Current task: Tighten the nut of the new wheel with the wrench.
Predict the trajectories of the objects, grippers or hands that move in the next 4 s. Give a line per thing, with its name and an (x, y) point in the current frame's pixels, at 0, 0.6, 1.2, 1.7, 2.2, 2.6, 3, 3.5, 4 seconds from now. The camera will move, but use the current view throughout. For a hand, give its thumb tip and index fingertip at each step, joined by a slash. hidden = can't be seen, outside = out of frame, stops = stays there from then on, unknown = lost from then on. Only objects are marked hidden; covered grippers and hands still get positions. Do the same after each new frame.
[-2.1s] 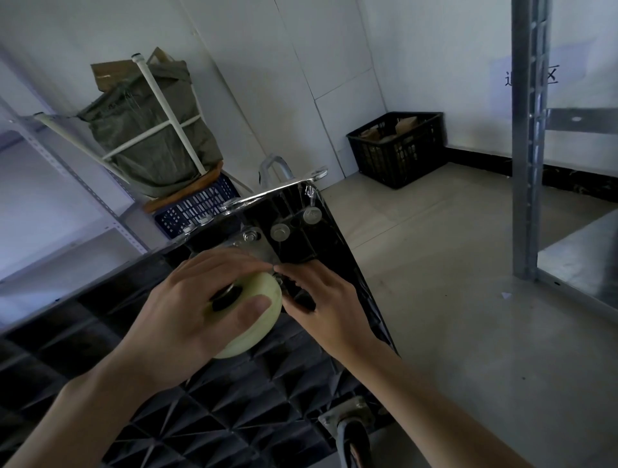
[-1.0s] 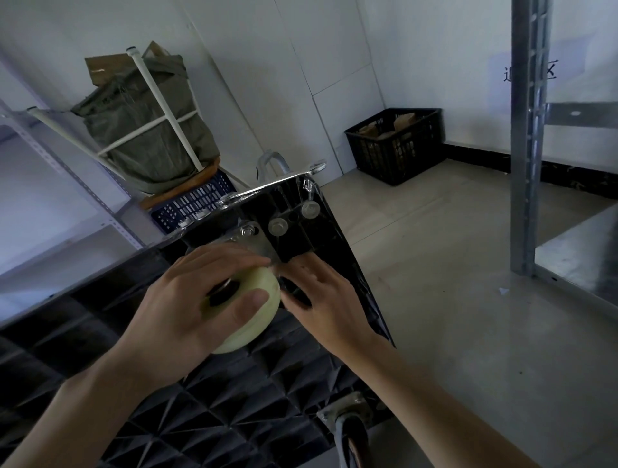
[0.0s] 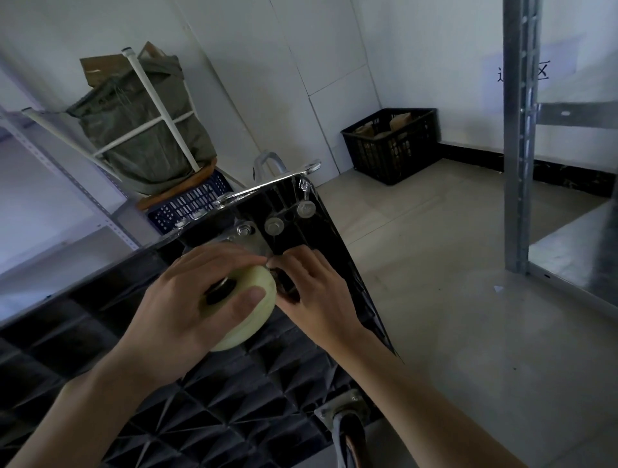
silver open-end wrench: (269, 183) (269, 183) (269, 183) (269, 183) (269, 183) (269, 183) (269, 183) (268, 188) (319, 199)
left hand: (258, 286)/(270, 262) (256, 289)/(267, 264) (266, 319)/(274, 262) (265, 317)/(276, 264) (266, 313)/(275, 269) (262, 314)/(266, 255) (197, 243)/(189, 207) (190, 228)/(157, 180) (251, 252)/(243, 207)
right hand: (270, 278)/(276, 266) (274, 272)/(284, 280) (274, 273)/(275, 271) (274, 274)/(275, 264) (279, 269)/(278, 268) (290, 252)/(291, 239) (236, 199)/(231, 164) (255, 183)/(262, 183) (310, 197)/(312, 202)

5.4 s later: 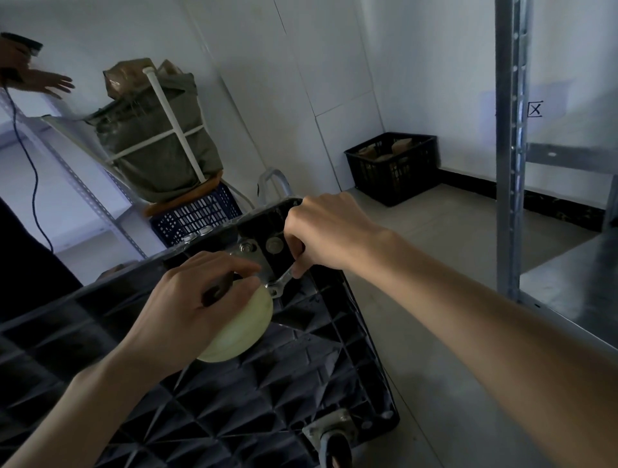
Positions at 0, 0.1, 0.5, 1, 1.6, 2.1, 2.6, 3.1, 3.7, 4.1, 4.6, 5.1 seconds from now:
silver open-end wrench: (299, 262) (299, 261) (290, 261) (299, 261) (312, 291) (312, 292) (313, 287) (296, 254) (296, 259) (305, 271) (311, 281) (312, 289)
right hand: (285, 275)/(293, 249) (285, 271)/(293, 245) (286, 237)/(283, 232) (282, 267)/(292, 245) (303, 286)/(321, 286) (300, 290)/(316, 287) (299, 289)/(313, 277) (283, 262)/(286, 236) (279, 263)/(287, 244) (289, 276)/(305, 259) (301, 279)/(316, 276) (303, 287)/(316, 285)

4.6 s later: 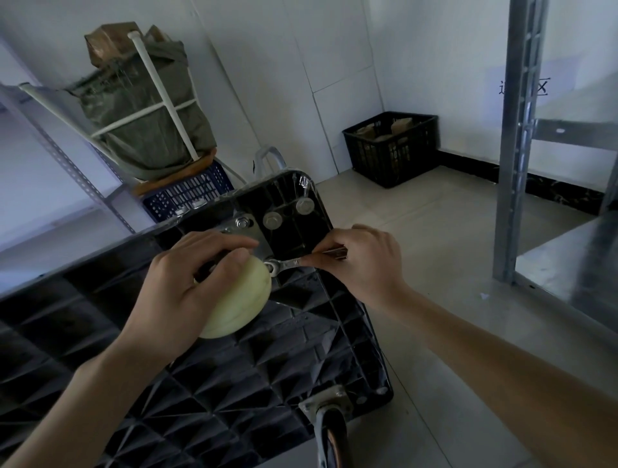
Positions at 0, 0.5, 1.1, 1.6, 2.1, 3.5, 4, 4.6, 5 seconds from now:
silver open-end wrench: (309, 260) (310, 267) (296, 238) (278, 232) (280, 234) (296, 210) (258, 152) (91, 167) (28, 205)
left hand: (240, 252)/(259, 246) (240, 252)/(259, 246) (240, 252)/(258, 247) (238, 251)/(261, 248) (236, 251)/(260, 249) (238, 249)/(246, 231) (163, 245)/(176, 219) (56, 170)/(117, 211) (10, 191)/(44, 198)
right hand: (300, 256)/(315, 253) (302, 264)/(316, 262) (282, 244)/(287, 220) (274, 209)/(277, 205) (264, 229)/(271, 209) (289, 218)/(304, 201) (249, 152)/(275, 150) (89, 163)/(108, 170) (54, 212)/(41, 195)

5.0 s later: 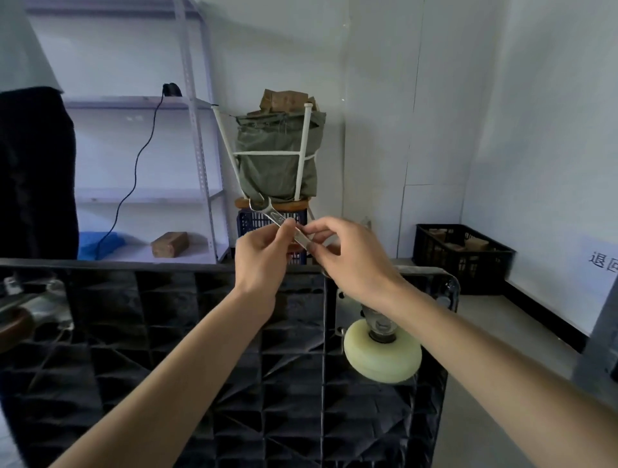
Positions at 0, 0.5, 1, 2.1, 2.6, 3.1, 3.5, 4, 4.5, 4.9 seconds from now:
silver open-end wrench: (295, 233) (297, 285) (310, 320) (305, 327) (307, 334) stops
left hand: (291, 220)/(305, 232) (300, 270)/(305, 289) (315, 315)/(317, 329) (308, 322)/(312, 335) (311, 327)/(316, 342) stops
right hand: (308, 243)/(302, 229) (373, 262)/(364, 245) (364, 270)/(359, 257) (347, 303)/(340, 297) (353, 303)/(343, 295) (351, 308)/(351, 290) (349, 300)/(341, 296) (347, 304)/(344, 296) (350, 301)/(342, 295) (349, 302)/(339, 292)

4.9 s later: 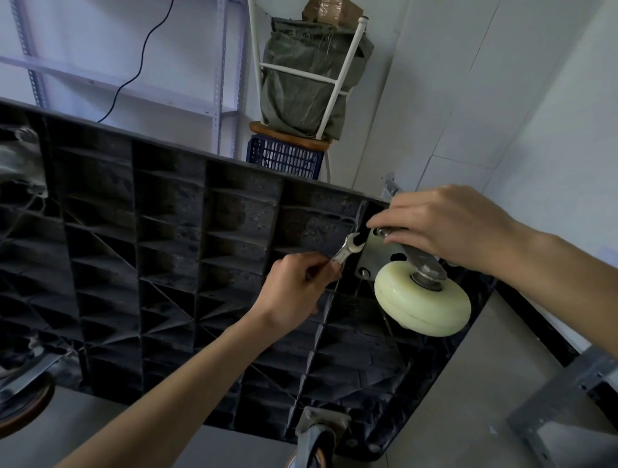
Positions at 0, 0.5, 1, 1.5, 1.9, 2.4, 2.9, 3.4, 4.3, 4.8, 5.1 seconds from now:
silver open-end wrench: (329, 267) (329, 268) (329, 267) (332, 269) (331, 269) (330, 270) (333, 271) (333, 271) (349, 272) stops
left hand: (334, 260)/(336, 276) (334, 261)/(337, 277) (335, 260)/(337, 278) (339, 263)/(342, 279) (338, 263)/(339, 280) (337, 264)/(339, 281) (340, 263)/(342, 282) (340, 265)/(343, 281) (354, 260)/(359, 274) (360, 263)/(365, 278) (359, 261)/(366, 277)
right hand: (387, 239)/(377, 225) (387, 239)/(388, 226) (389, 239)/(387, 230) (392, 236)/(387, 229) (397, 229)/(383, 230) (399, 230)/(383, 229) (393, 233)/(375, 227) (384, 237)/(389, 228) (421, 209)/(416, 177) (419, 212)/(407, 196) (418, 212)/(409, 200)

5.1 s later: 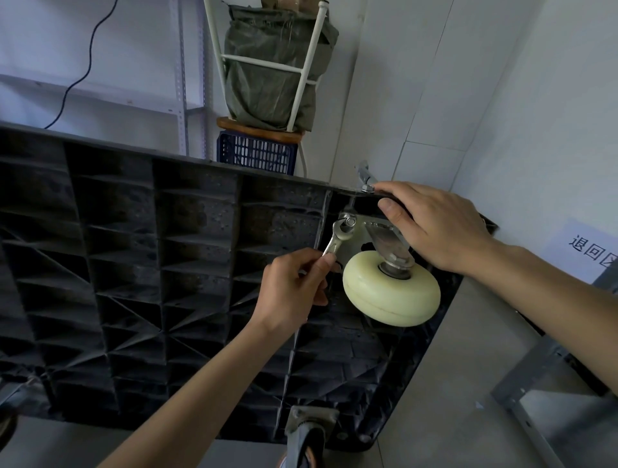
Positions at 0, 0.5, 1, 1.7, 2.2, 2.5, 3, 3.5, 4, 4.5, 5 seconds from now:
silver open-end wrench: (323, 268) (319, 261) (304, 212) (307, 250) (323, 266) (330, 270) (343, 272) (308, 223) (316, 194) (317, 263) (330, 270)
left hand: (329, 254)/(336, 270) (329, 246)/(330, 268) (331, 208)/(317, 206) (316, 240)/(311, 257) (333, 248)/(333, 260) (341, 250)/(333, 276) (356, 248)/(344, 277) (329, 217)/(304, 221) (350, 199)/(324, 179) (328, 244)/(322, 260) (342, 250)/(339, 263)
right hand: (384, 198)/(375, 187) (386, 199)/(375, 187) (383, 198)/(376, 188) (384, 199)/(377, 188) (383, 201)/(377, 189) (383, 201)/(377, 190) (384, 201)/(379, 190) (376, 207)/(376, 189) stops

